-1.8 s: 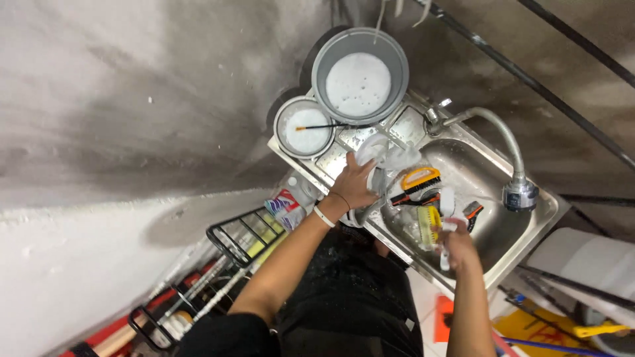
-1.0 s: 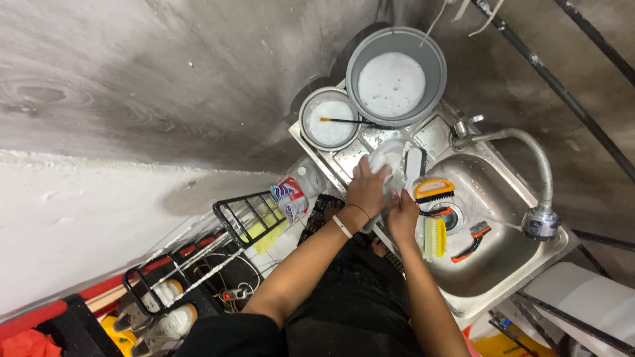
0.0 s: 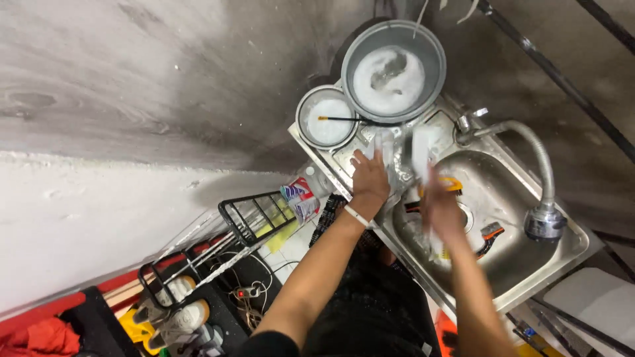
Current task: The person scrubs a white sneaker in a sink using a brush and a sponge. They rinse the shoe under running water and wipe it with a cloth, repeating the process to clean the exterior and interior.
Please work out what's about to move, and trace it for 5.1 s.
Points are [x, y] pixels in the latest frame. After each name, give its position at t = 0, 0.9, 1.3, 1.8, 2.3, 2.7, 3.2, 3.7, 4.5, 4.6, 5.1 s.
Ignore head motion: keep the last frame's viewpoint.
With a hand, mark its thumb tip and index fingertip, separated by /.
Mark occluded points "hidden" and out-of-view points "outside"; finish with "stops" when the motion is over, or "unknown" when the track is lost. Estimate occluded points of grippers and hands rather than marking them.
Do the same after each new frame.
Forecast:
white sneaker: [384, 164] [400, 182] [396, 178] [396, 179] [398, 182] [399, 177] [399, 177] [400, 178] [403, 174] stops
white long-handled scrub brush: [425, 174] [410, 185] [400, 182] [402, 216] [420, 189] [422, 207] [412, 213] [427, 190] [430, 198] [418, 213] [424, 194]
left hand: [383, 176]/[377, 157] [398, 195]/[402, 165] [400, 188]/[395, 157] [392, 184]/[391, 153] [390, 187]/[396, 157] [391, 187]/[396, 154] [388, 184]/[397, 156] [390, 180]/[397, 154] [397, 184]/[399, 154] [398, 184]/[404, 155] [394, 177]/[402, 155]
right hand: [425, 171]/[425, 151] [404, 198]/[410, 180] [393, 191]/[389, 186] [401, 232]/[401, 215] [421, 198]/[419, 183] [412, 211]/[419, 216] [395, 219]/[405, 225] [412, 193]/[420, 199] [424, 200]/[427, 197] [395, 216]/[401, 216] [411, 205]/[418, 201]

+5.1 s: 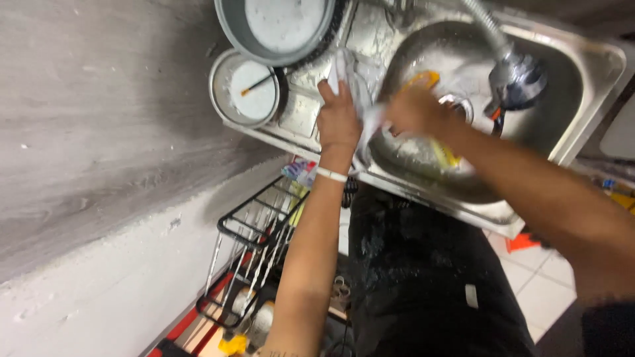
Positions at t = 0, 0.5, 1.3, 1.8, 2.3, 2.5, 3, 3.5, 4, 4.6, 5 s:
white sneaker: [357, 104] [356, 106] [357, 105] [356, 138] [342, 158] [313, 130] [326, 110] [338, 107] [347, 113] [358, 112] [360, 111]
white long-handled scrub brush: [395, 111] [392, 112] [399, 125] [416, 131] [388, 104] [365, 73] [298, 23] [359, 100] [362, 99] [382, 154] [379, 136]
left hand: [347, 114]/[340, 86] [346, 120]/[341, 85] [348, 117]/[338, 84] [352, 146]/[320, 142] [328, 176]/[336, 124] [308, 153]/[300, 112] [330, 130]/[306, 92] [343, 131]/[327, 103] [357, 135]/[333, 103] [355, 131]/[342, 107] [366, 117]/[345, 97]
right hand: [387, 131]/[394, 122] [373, 127]/[394, 126] [387, 137]/[385, 130] [401, 159]/[422, 137] [384, 123]/[394, 101] [359, 96]/[367, 62] [307, 36]/[305, 29] [360, 109]/[364, 84] [358, 115]/[359, 84] [381, 159]/[380, 138] [370, 140]/[374, 123]

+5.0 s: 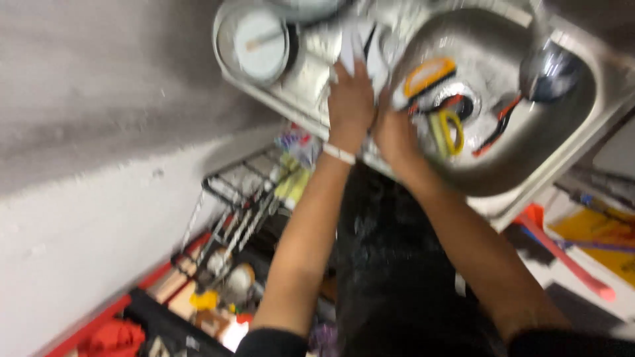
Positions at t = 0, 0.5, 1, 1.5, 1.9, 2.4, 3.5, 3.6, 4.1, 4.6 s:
white sneaker: [369, 79] [367, 80] [370, 78] [369, 78] [369, 77] [369, 80] [366, 84] [368, 100] [353, 115] [303, 90]
white long-handled scrub brush: [385, 109] [376, 143] [387, 94] [391, 87] [396, 105] [389, 75] [394, 115] [432, 90] [366, 12] outside
left hand: [375, 87]/[357, 61] [358, 98]/[353, 56] [359, 98]/[354, 63] [358, 103]/[349, 63] [357, 104]/[351, 65] [358, 107]/[351, 68] [369, 106]/[344, 59] [377, 98]/[338, 74] [351, 103]/[345, 96] [291, 115]/[270, 68]
right hand: [374, 112]/[381, 95] [382, 162]/[381, 136] [375, 101]/[386, 95] [392, 114]/[391, 78] [399, 131]/[402, 101] [390, 98]/[387, 66] [397, 133]/[397, 124] [424, 104]/[434, 85] [370, 41]/[376, 7] outside

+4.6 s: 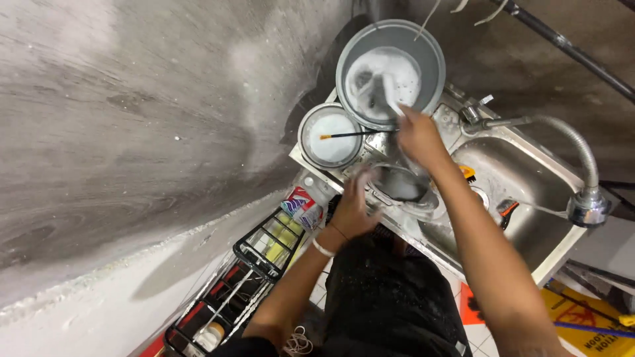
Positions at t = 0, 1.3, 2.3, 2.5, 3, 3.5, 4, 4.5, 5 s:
white sneaker: [402, 190] [429, 196] [425, 206] [432, 202] [416, 177] [413, 178] [424, 188] [425, 186] [426, 174]
white long-handled scrub brush: [399, 109] [400, 194] [414, 221] [417, 229] [444, 156] [396, 112] [454, 232] [408, 240] [414, 222]
left hand: [383, 207]/[375, 170] [393, 192]/[394, 175] [385, 208]/[401, 182] [388, 210]/[403, 191] [381, 196]/[383, 169] [382, 200]/[392, 166] [388, 216]/[397, 180] [389, 204]/[402, 181] [382, 209]/[399, 172]
right hand: [403, 120]/[395, 106] [400, 215]/[405, 193] [411, 226]/[407, 218] [410, 244]/[411, 239] [442, 169]/[447, 152] [397, 112]/[403, 111] [418, 214]/[424, 217] [401, 216]/[402, 225] [409, 196]/[415, 206]

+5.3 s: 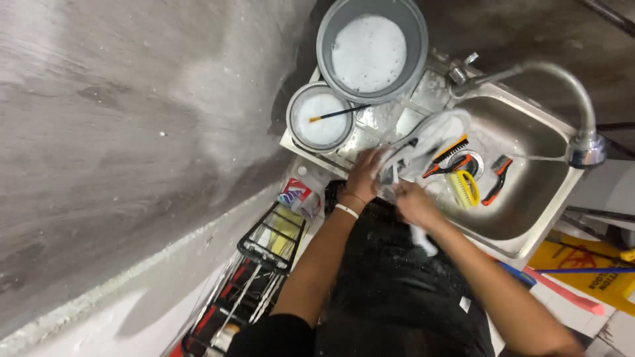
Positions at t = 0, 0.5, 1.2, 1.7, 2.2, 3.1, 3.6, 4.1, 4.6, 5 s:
white sneaker: [422, 147] [427, 151] [416, 138] [434, 161] [439, 158] [430, 153] [417, 150] [431, 158] [428, 165] [431, 158]
white long-handled scrub brush: [411, 210] [440, 175] [417, 175] [407, 188] [427, 199] [408, 191] [406, 206] [410, 187] [403, 174] [403, 155]
left hand: [378, 172]/[391, 144] [384, 179]/[395, 147] [386, 172]/[387, 144] [392, 185]/[402, 152] [403, 182]/[408, 155] [390, 179]/[394, 150] [383, 170]/[386, 149] [386, 183]/[391, 152] [382, 181]/[385, 154] [392, 172]/[392, 157]
right hand: [399, 187]/[399, 192] [421, 175]/[424, 177] [399, 162]/[397, 169] [398, 193]/[401, 191] [415, 183]/[416, 185] [396, 186]/[397, 188] [386, 196]/[393, 200] [389, 174]/[391, 179] [399, 192]/[403, 169] [400, 176]/[402, 147]

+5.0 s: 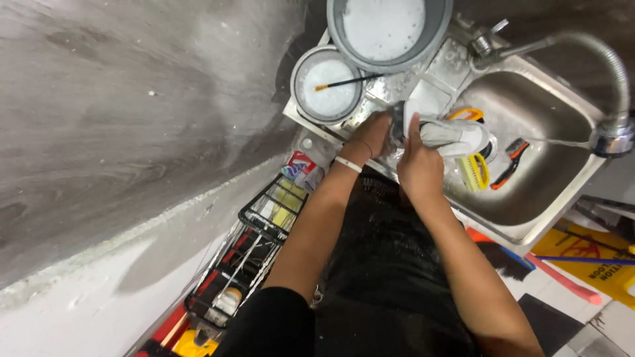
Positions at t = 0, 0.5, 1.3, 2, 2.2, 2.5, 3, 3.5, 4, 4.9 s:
white sneaker: [442, 137] [440, 151] [435, 154] [433, 157] [430, 153] [425, 153] [432, 154] [441, 159] [452, 152] [448, 156]
white long-handled scrub brush: [412, 131] [405, 162] [481, 167] [511, 156] [463, 93] [394, 22] [419, 150] [424, 152] [435, 153] [426, 154]
left hand: [398, 150]/[400, 133] [394, 159]/[394, 125] [415, 139]/[408, 148] [390, 151]/[399, 137] [397, 153]/[396, 133] [395, 156]/[395, 126] [403, 159]/[405, 123] [409, 166]/[410, 130] [397, 167]/[400, 122] [398, 167]/[404, 125]
right hand: [406, 153]/[411, 122] [403, 179]/[407, 149] [463, 163]/[468, 162] [508, 177]/[512, 152] [468, 108]/[465, 84] [400, 34]/[395, 24] [432, 175]/[424, 148] [432, 172]/[421, 155] [444, 170]/[437, 165] [445, 170]/[431, 151]

